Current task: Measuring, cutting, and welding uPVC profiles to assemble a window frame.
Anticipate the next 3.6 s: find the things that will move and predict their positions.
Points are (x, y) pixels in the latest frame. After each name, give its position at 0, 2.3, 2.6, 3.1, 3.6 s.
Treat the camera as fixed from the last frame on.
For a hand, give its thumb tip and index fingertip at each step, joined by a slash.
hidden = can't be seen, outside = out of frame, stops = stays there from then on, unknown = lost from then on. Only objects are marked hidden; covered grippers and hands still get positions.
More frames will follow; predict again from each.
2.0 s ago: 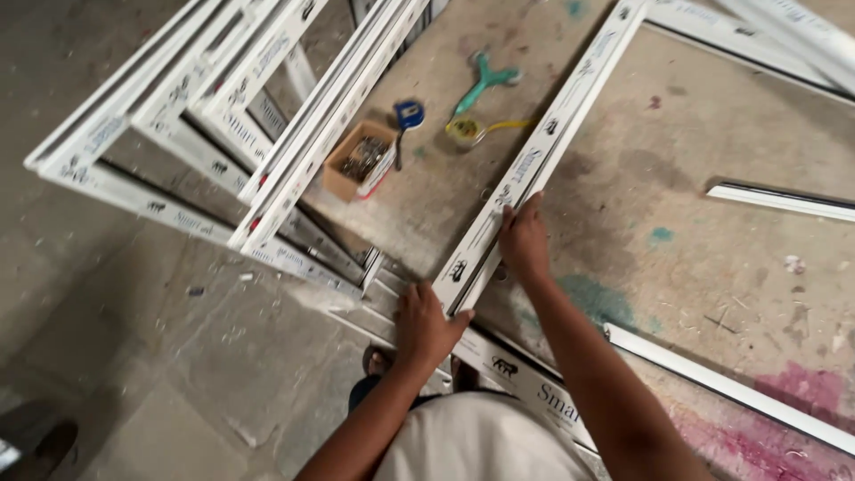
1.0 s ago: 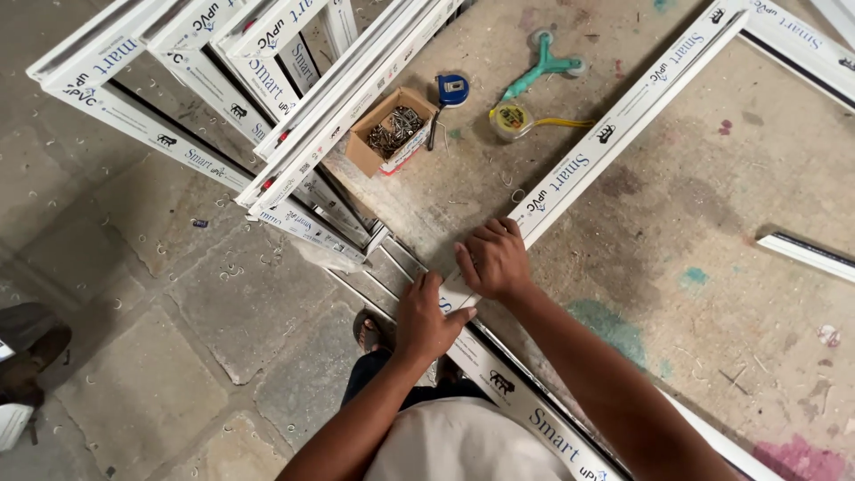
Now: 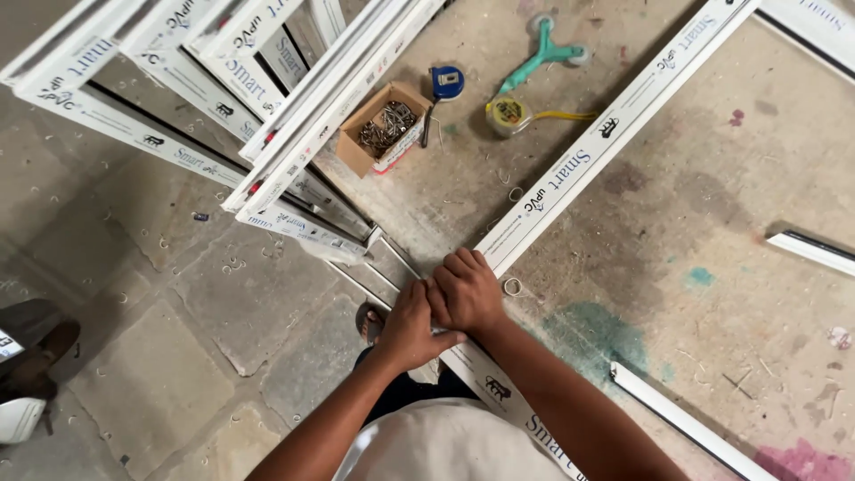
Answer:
long white uPVC glazing bead: (695, 428) (695, 428) (695, 428) (695, 428) outside
left hand: (463, 338)/(434, 283) (514, 251)/(502, 197) (512, 249)/(517, 187) (574, 303)/(591, 266) outside/(813, 480)
right hand: (431, 287)/(442, 285) (663, 53)/(660, 45) (671, 310)/(702, 304) outside outside

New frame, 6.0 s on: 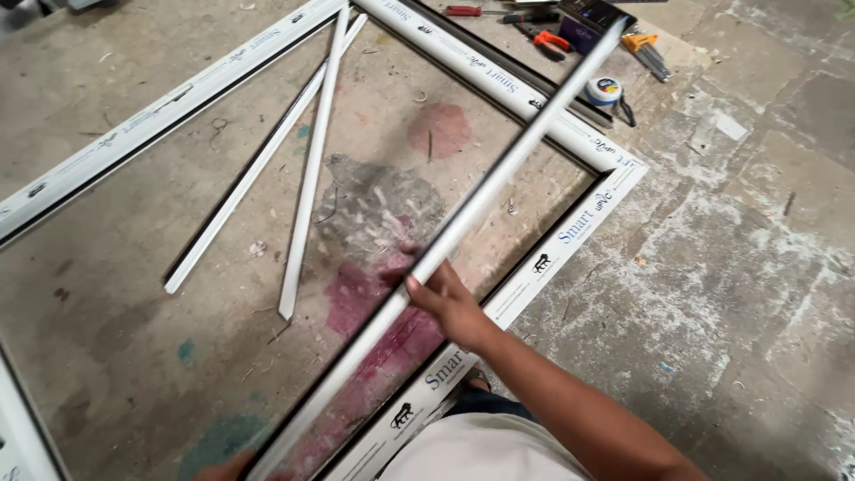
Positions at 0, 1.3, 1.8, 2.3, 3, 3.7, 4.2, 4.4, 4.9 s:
long white uPVC glazing bead: (430, 263) (430, 312) (433, 307) (427, 308) (388, 341) (389, 354) (363, 395) (372, 385) (405, 358)
right hand: (408, 280)/(403, 246) (455, 304)/(456, 281) (457, 298)/(459, 277) (454, 298)/(456, 271) (481, 281)/(494, 283) (494, 268)/(499, 272) unknown

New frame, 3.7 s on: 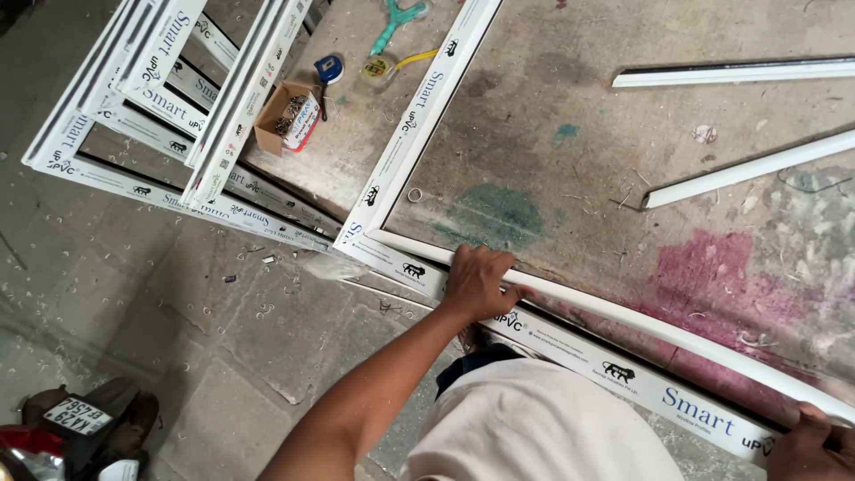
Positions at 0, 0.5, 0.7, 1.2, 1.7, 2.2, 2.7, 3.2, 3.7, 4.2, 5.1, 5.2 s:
long white uPVC glazing bead: (635, 321) (634, 330) (630, 327) (683, 358) (725, 366) (730, 374) (723, 373) (632, 340) (635, 339) (625, 342) (644, 329) (653, 345)
left hand: (535, 291)/(504, 274) (538, 301)/(505, 280) (534, 330)/(514, 275) (520, 342)/(526, 279) (546, 315)/(551, 277) (624, 388)/(619, 313) (578, 361)/(577, 287) (496, 326)/(469, 263) (549, 345)/(537, 285) (544, 343)/(530, 290) (554, 350)/(538, 288) (553, 349)/(536, 289)

